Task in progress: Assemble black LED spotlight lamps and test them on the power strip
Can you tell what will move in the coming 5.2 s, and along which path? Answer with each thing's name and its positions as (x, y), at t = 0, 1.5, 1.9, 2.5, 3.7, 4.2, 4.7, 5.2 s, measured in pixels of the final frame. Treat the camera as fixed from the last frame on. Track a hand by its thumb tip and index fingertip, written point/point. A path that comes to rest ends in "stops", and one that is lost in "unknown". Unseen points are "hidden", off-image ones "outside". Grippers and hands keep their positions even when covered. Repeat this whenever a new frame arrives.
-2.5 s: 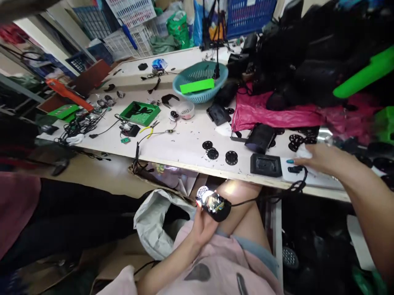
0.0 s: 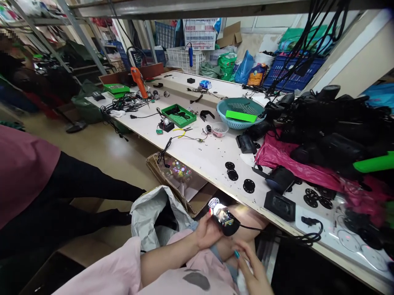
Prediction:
white wiping tissue: (243, 280) (219, 243) (217, 245) (217, 244) (217, 243) hidden hidden hidden
right hand: (233, 247)/(234, 236) (219, 225)/(234, 217) (218, 225)/(234, 217) (216, 225)/(233, 216) stops

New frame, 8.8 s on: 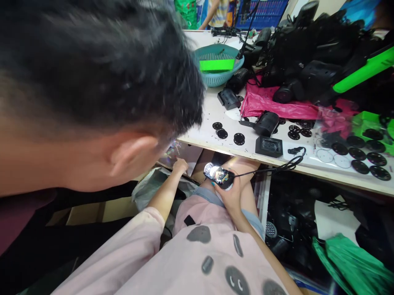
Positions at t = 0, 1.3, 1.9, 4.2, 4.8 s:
black LED spotlight lamp with power cord: (220, 175) (218, 178) (219, 175) (217, 117) (217, 117)
white wiping tissue: hidden (219, 197) (218, 194) (301, 171) (288, 160)
right hand: (215, 182)/(229, 170) (214, 182)/(228, 170) (215, 181)/(227, 171) (304, 152)/(297, 155) (287, 148)/(282, 146)

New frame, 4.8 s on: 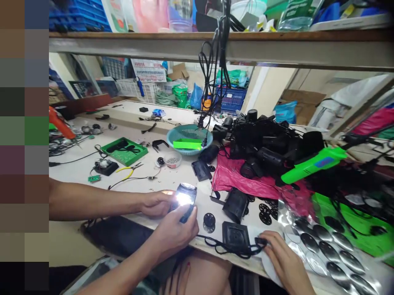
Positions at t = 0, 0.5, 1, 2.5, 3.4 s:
white wiping tissue: (270, 267) (238, 255) (203, 242) (196, 245) (189, 245)

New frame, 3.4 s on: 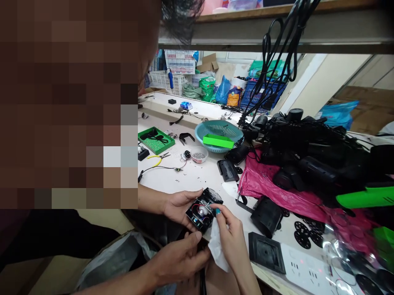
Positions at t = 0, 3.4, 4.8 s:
white wiping tissue: (217, 247) outside outside
left hand: (207, 257)/(213, 234) (199, 238)/(201, 231) unknown
right hand: (218, 212)/(210, 206) (224, 279)/(217, 276) outside

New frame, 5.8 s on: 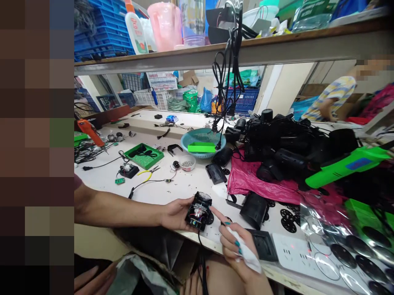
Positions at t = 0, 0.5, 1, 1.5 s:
white wiping tissue: (246, 251) outside (239, 271) (236, 251)
left hand: (187, 207)/(202, 210) (186, 208)/(211, 209) (193, 201)/(207, 214) (187, 196)/(202, 210)
right hand: (231, 225)/(219, 211) (335, 268)/(333, 236) (227, 243)/(217, 237) (222, 218)/(213, 197)

